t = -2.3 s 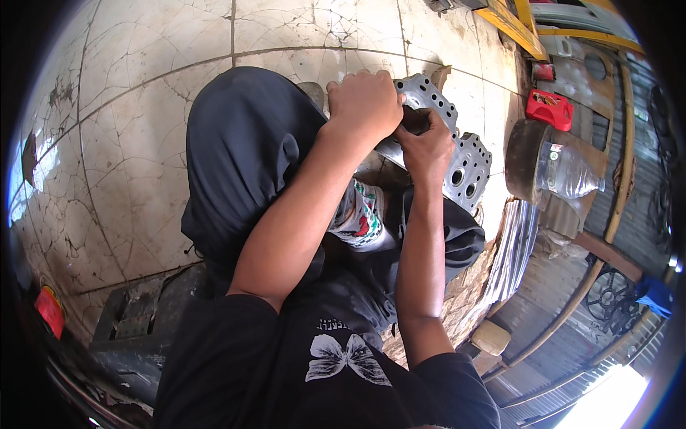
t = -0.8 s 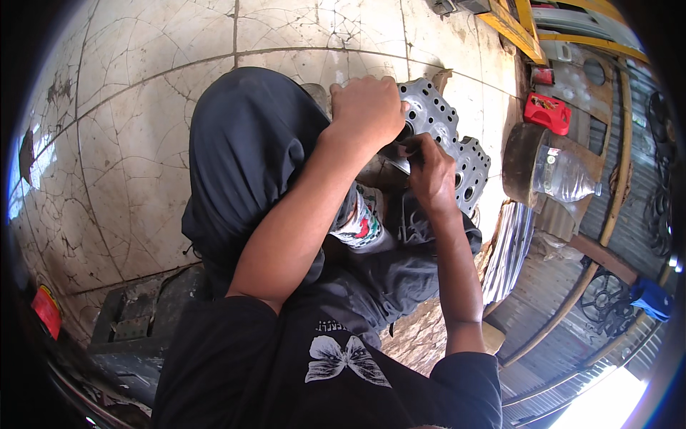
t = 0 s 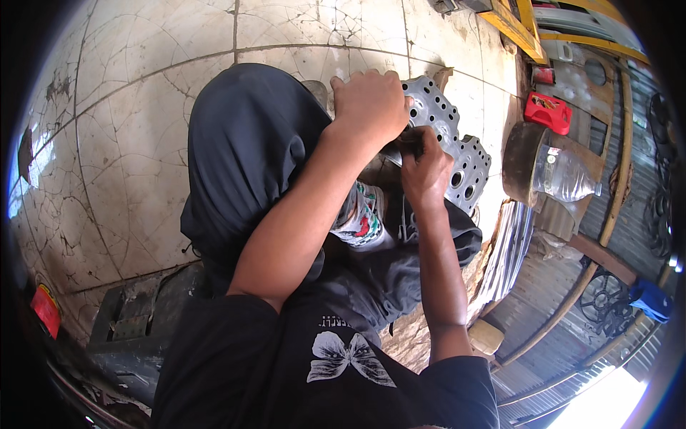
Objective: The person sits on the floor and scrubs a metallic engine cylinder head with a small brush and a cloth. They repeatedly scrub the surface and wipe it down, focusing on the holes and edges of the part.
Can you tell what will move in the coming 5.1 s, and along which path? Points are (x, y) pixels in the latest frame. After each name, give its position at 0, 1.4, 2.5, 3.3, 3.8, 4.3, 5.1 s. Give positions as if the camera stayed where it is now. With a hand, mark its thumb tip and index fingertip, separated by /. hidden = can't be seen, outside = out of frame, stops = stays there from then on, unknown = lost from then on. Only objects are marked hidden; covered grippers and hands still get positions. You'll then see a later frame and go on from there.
small dark brown abrasive cloth: (412, 139) (436, 158) (430, 125) (431, 123) (428, 121) (427, 117) (419, 120)
left hand: (406, 101)/(382, 91) (404, 105)/(378, 93) (405, 110)/(379, 98) (401, 105)/(375, 92) (401, 101)/(380, 85) (385, 102)/(370, 96) (384, 101)/(366, 96)
right hand: (415, 148)/(411, 136) (428, 154)/(436, 146) (415, 132)/(430, 128) (413, 122)/(425, 116) (410, 120)/(424, 116) (409, 118)/(420, 113) (404, 117)/(416, 115)

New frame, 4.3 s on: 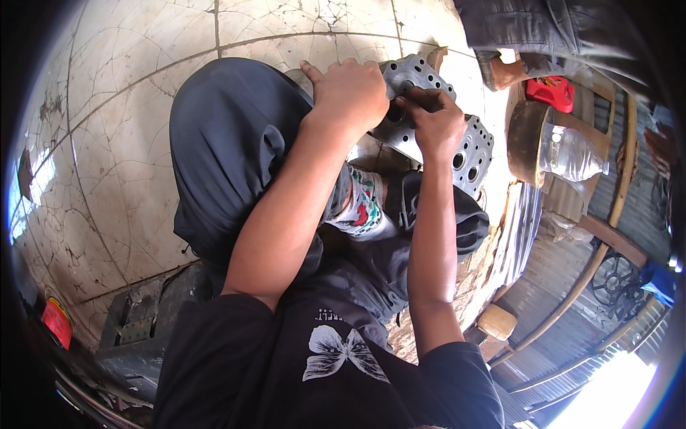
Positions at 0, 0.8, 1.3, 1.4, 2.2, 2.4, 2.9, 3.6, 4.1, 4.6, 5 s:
small dark brown abrasive cloth: (420, 99) (412, 102) (436, 143) (445, 152) (454, 160) (452, 165) (452, 170) (418, 124) (408, 113) (402, 114) (411, 120)
left hand: (374, 86)/(359, 81) (373, 85)/(355, 82) (411, 104)/(402, 93) (417, 112)/(410, 101) (446, 165)/(440, 154) (439, 168)/(441, 155) (438, 181)/(436, 158) (395, 65)/(366, 63) (388, 73)/(364, 68) stops
right hand: (402, 100)/(413, 95) (396, 100)/(409, 97) (432, 142)/(439, 135) (440, 149)/(447, 143) (458, 161)/(454, 156) (455, 164)/(454, 157) (460, 173)/(458, 164) (412, 120)/(415, 111) (407, 111)/(410, 102) (399, 112)/(402, 103) (403, 112)/(408, 106)

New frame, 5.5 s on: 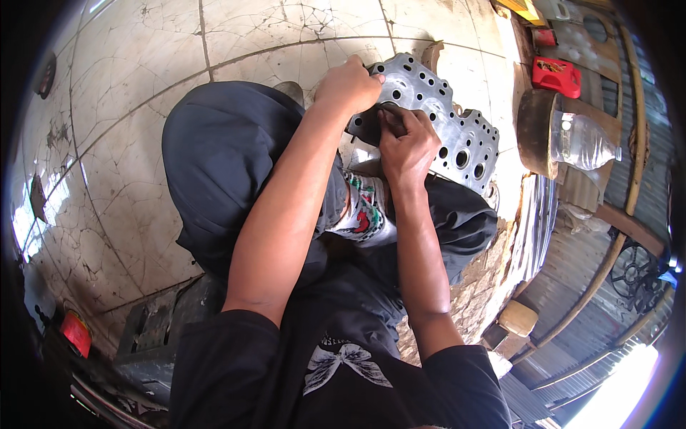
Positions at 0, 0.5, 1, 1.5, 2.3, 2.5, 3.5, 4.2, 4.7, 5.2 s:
small dark brown abrasive cloth: (392, 121) (399, 122) (397, 122) (396, 120) (452, 175) (460, 153) (434, 167) (428, 125) hidden hidden
left hand: (382, 77)/(353, 73) (383, 78)/(357, 70) (383, 79)/(359, 71) (383, 78)/(360, 72) (378, 80)/(364, 58) (377, 80)/(368, 56) (419, 153)/(431, 143) (410, 63)/(386, 33) (412, 85)/(377, 60) (414, 86)/(383, 60)
right hand: (389, 114)/(393, 107) (389, 115)/(396, 108) (389, 118)/(392, 111) (387, 116)/(393, 108) (445, 167)/(447, 162) (451, 150)/(457, 144) (418, 162)/(429, 159) (435, 129)/(436, 123) (428, 125)/(442, 75) (424, 132)/(437, 73)

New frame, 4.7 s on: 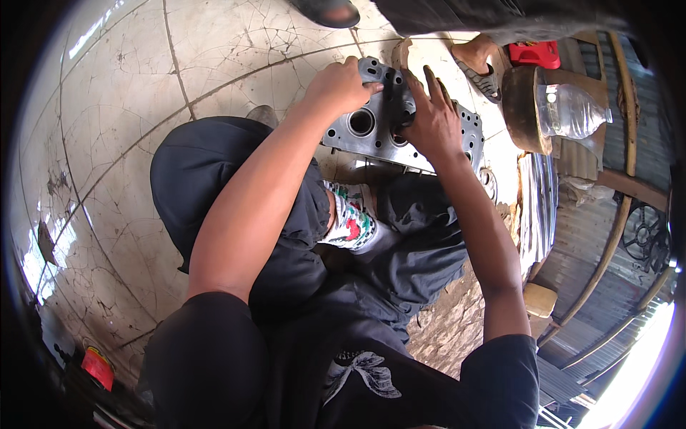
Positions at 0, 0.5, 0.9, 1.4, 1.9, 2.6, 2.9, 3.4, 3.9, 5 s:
left hand: (382, 87)/(345, 68) (383, 87)/(351, 67) (384, 88)/(353, 69) (386, 87)/(354, 70) (388, 83)/(358, 68) (388, 83)/(357, 72) (387, 84)/(355, 71) (387, 82)/(357, 73) (385, 74)/(355, 75) (387, 73)/(356, 76)

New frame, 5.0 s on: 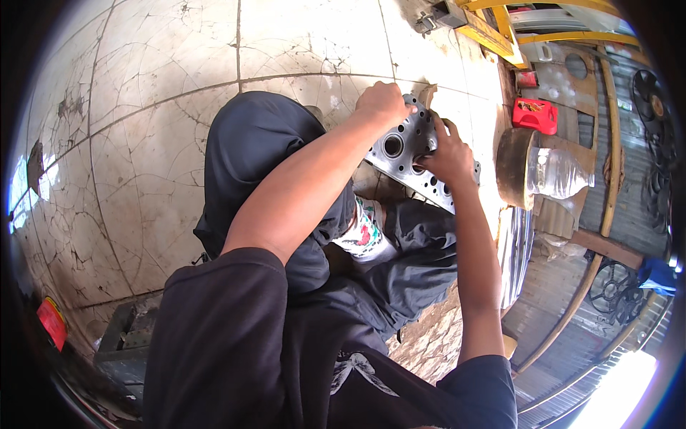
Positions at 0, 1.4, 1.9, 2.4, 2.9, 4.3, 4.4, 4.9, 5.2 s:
small dark brown abrasive cloth: hidden (452, 191) (464, 188) (436, 181) (441, 185) (440, 189) (439, 182) stops
right hand: (419, 163)/(434, 111) (452, 187)/(451, 178) (460, 189)/(466, 185) (438, 190)/(437, 180) (440, 188)/(445, 181) (439, 182)/(432, 188) (437, 184)/(432, 183) (439, 171)/(438, 181) (435, 182)/(437, 181)

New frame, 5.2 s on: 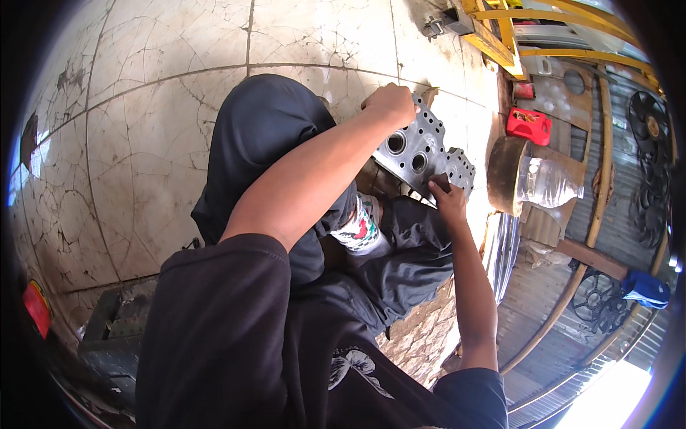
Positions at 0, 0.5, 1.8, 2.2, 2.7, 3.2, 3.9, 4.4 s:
small dark brown abrasive cloth: (439, 183) (435, 183) (432, 182) (428, 173) (444, 179) (453, 194) (450, 180) (455, 188)
left hand: (417, 109)/(395, 104) (418, 109)/(397, 104) (416, 107)/(394, 103) (416, 106)/(395, 100) (417, 107)/(395, 102) (421, 108)/(398, 102) (448, 129)/(444, 106) (456, 182)/(457, 178)
right hand: (431, 183)/(433, 181) (437, 177)/(434, 193) (433, 174)/(430, 184) (439, 188)/(439, 182) (444, 191)/(432, 183) (451, 197)/(448, 191) (443, 190)/(440, 182) (453, 190)/(457, 182)

